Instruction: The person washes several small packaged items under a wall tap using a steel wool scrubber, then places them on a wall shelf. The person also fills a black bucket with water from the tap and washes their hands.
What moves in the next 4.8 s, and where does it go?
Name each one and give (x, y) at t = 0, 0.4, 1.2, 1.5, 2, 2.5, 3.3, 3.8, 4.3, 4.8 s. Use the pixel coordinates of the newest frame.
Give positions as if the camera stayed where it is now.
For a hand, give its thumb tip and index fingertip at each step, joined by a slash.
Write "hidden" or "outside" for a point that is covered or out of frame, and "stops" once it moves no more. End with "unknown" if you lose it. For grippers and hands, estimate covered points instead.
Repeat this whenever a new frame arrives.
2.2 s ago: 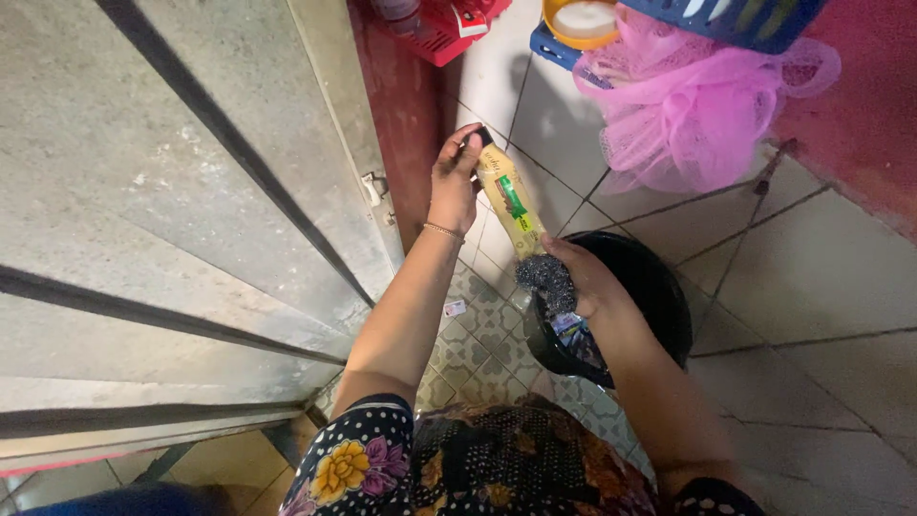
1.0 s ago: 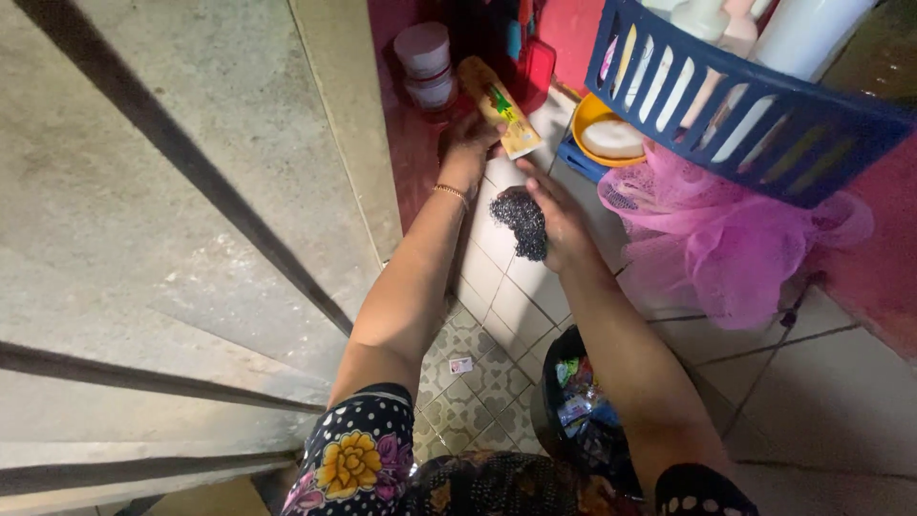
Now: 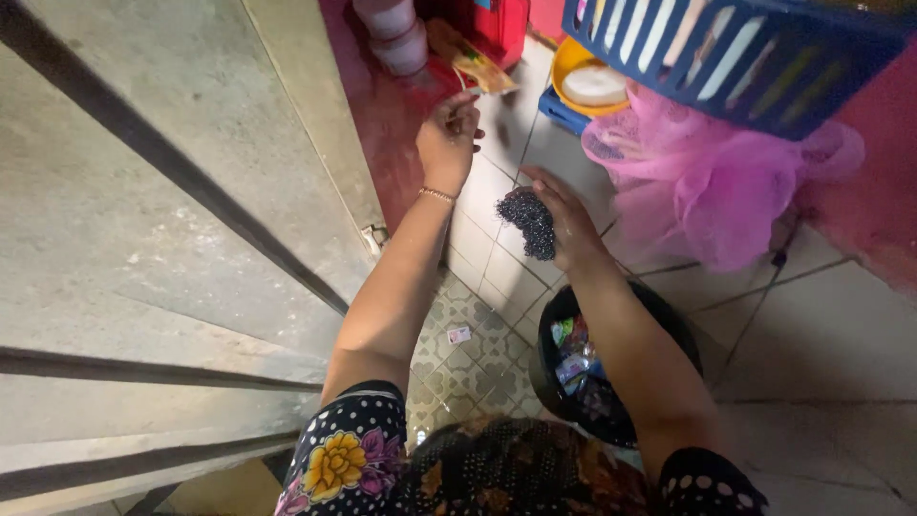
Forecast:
steel wool scrubber: (529, 221) (580, 277) (672, 354) (674, 354) (677, 352) (665, 323) (549, 247) (499, 130) (472, 47) (469, 8)
green plastic pouch: (562, 331) (562, 331) hidden hidden hidden (638, 300) (510, 237) (457, 47) outside outside
left hand: (475, 113)/(470, 99) (520, 199)/(524, 188) (571, 303)/(568, 304) (557, 291)/(550, 291) (560, 277)/(554, 281) (616, 271)/(597, 271) (496, 250)/(495, 222) (453, 87)/(447, 74) outside outside
right hand: (535, 185)/(523, 171) (595, 257)/(577, 233) (658, 357)/(669, 324) (655, 363)/(664, 329) (659, 364)/(667, 330) (619, 342)/(652, 317) (519, 250)/(523, 232) (487, 121)/(493, 111) (462, 40)/outside (457, 2)/outside

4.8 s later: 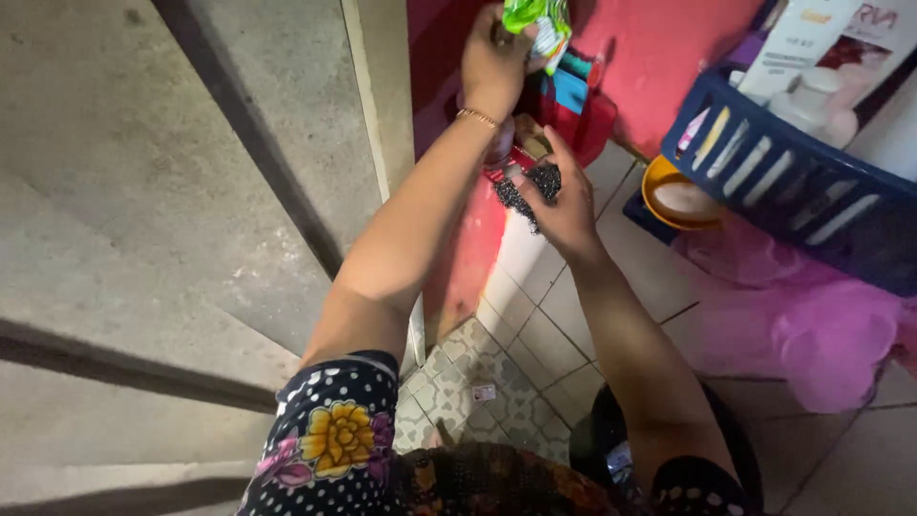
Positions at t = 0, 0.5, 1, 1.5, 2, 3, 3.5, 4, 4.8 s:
steel wool scrubber: (529, 191) (532, 195) (541, 206) (549, 215) (544, 304) (590, 430) (690, 514) (661, 495) (545, 317)
left hand: (534, 34)/(519, 16) (538, 18)/(528, 3) (540, 60)/(520, 52) (536, 47)/(505, 20) (525, 207)/(507, 201) (494, 388)/(493, 378) (544, 434)/(545, 428) (579, 457)/(583, 446) (476, 314)/(485, 298)
right hand: (516, 184)/(549, 131) (519, 189)/(549, 137) (528, 202)/(556, 150) (536, 213)/(560, 159) (530, 293)/(551, 244) (592, 401)/(607, 369) (683, 471)/(702, 443) (666, 455)/(663, 432) (535, 332)/(569, 285)

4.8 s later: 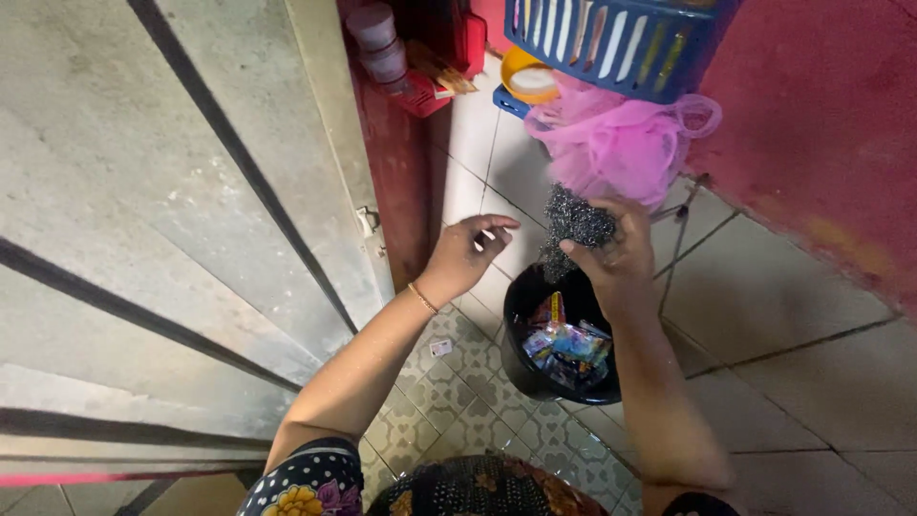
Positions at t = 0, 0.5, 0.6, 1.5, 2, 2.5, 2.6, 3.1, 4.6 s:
steel wool scrubber: (577, 225) (544, 146) (548, 130) outside outside outside outside (501, 1) hidden
black bucket: (566, 333) (566, 333) (566, 333) (566, 333) (566, 333) (566, 333) (566, 333) (566, 333) (567, 307)
bunch of colorful sachets: (569, 345) (569, 345) (569, 345) (569, 345) (569, 345) (569, 345) (569, 345) (569, 345) (559, 322)
left hand: (509, 239)/(516, 226) (509, 139)/(517, 121) (509, 124)/(518, 108) (505, 65)/(511, 42) (496, 100)/(511, 63) (504, 106)/(516, 71) (506, 103)/(515, 73) (484, 162)/(504, 135) (525, 314)/(515, 327)
right hand: (564, 247)/(595, 204) (532, 175)/(560, 127) (535, 161)/(562, 112) outside outside (538, 25)/outside (540, 28)/outside (523, 167)/(536, 128) (677, 193)/(673, 197)

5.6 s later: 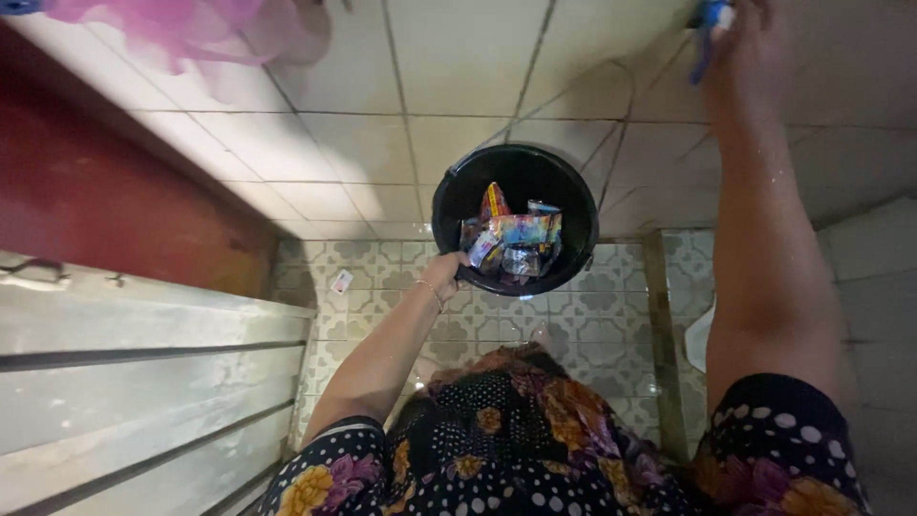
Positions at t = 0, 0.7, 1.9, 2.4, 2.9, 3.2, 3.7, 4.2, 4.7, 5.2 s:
black bucket: (514, 221) (566, 217) (618, 216) (580, 213) (552, 210) (533, 200) (527, 204) (531, 194) (542, 196) (544, 197)
bunch of colorful sachets: (513, 236) (563, 232) (606, 227) (582, 223) (541, 213) (535, 206) (541, 221) (519, 231) (522, 224) (512, 212)
white tap handle: (722, 16) (580, 44) stops
left hand: (468, 264)/(471, 259) (517, 252)/(514, 251) (588, 151)/(581, 127) (511, 248)/(512, 247) (499, 256)/(497, 249) (494, 258)/(493, 251) (493, 259)/(490, 254) (491, 254)/(490, 248) stops
right hand: (722, 27)/(734, 4) (674, 54)/(665, 80) (685, 210)/(696, 201) (614, 162)/(627, 142) (521, 242)/(506, 219) (533, 194)/(525, 174) (538, 209)/(527, 195) (526, 236)/(505, 217) (508, 244)/(503, 227) (493, 240)/(496, 212)

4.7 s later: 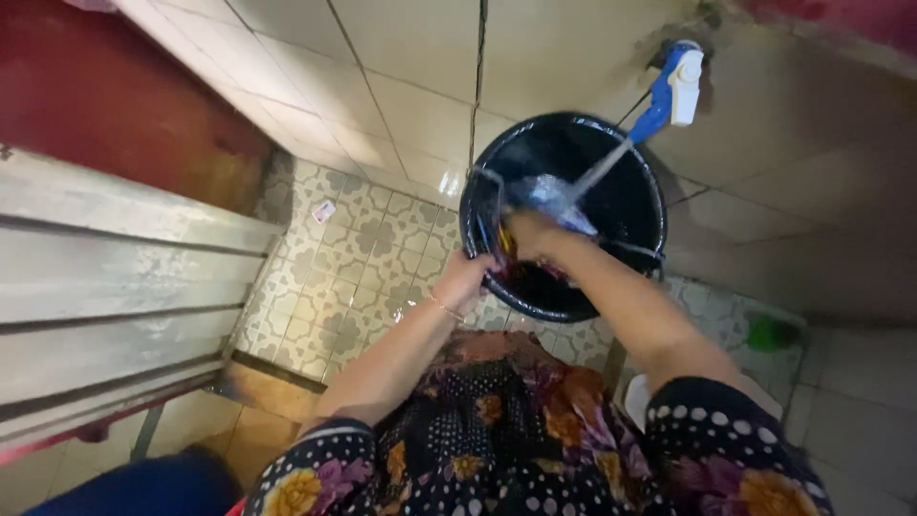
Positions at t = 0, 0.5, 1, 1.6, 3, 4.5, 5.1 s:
black bucket: (563, 216) (566, 218) (560, 218) (545, 216) (553, 227) (569, 231) (578, 247)
bunch of colorful sachets: (533, 236) (526, 223) (523, 221) (521, 227) (522, 236) (567, 248) (576, 250)
left hand: (495, 266)/(495, 260) (497, 265)/(498, 260) (495, 264)/(495, 259) (490, 260)/(487, 244) (495, 266)/(496, 256) (564, 180)/(577, 126) (496, 165)/(503, 179)
right hand: (512, 253)/(511, 231) (497, 246)/(508, 214) (515, 243)/(510, 226) (551, 226)/(548, 198) (589, 208)/(584, 192) (644, 246)/(660, 239) (658, 257)/(665, 241)

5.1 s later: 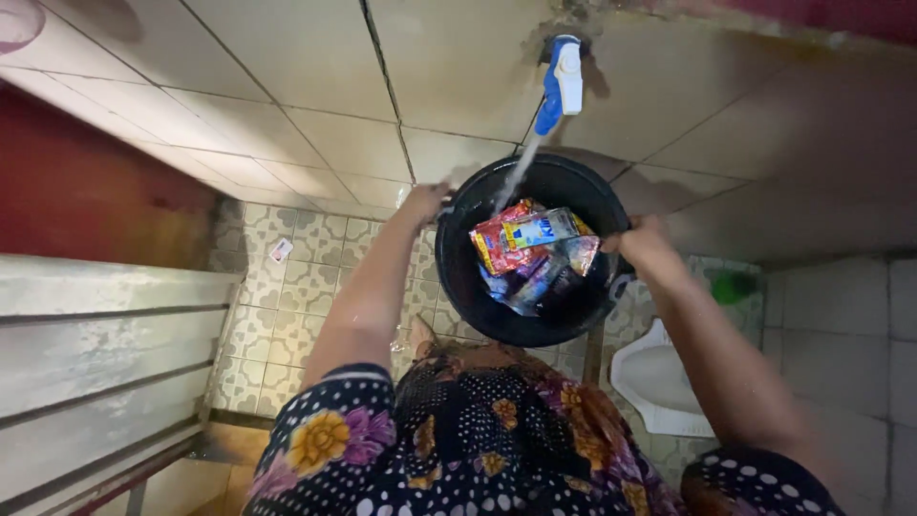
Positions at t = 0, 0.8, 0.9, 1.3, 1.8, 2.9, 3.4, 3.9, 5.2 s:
black bucket: (533, 248) (497, 222) (493, 221) (485, 219) (485, 221) (468, 229) (413, 231) (350, 186) (353, 138)
bunch of colorful sachets: (532, 251) (470, 235) (458, 234) (466, 228) (463, 234) (454, 242) (416, 242) (410, 184) hidden
left hand: (447, 180)/(456, 193) (452, 276)/(453, 272) (450, 277)/(450, 272) (446, 280)/(444, 270) (447, 277)/(447, 265) (426, 273)/(427, 266) (381, 243)/(359, 209) (384, 200)/(369, 131) (418, 166)/(423, 97)
right hand: (605, 246)/(610, 231) (538, 181)/(545, 159) (487, 222)/(485, 186) (493, 218)/(491, 218) (502, 234)/(491, 226) (531, 210)/(540, 195) (475, 215)/(485, 208) (405, 185)/(418, 174) (388, 178)/(377, 166)

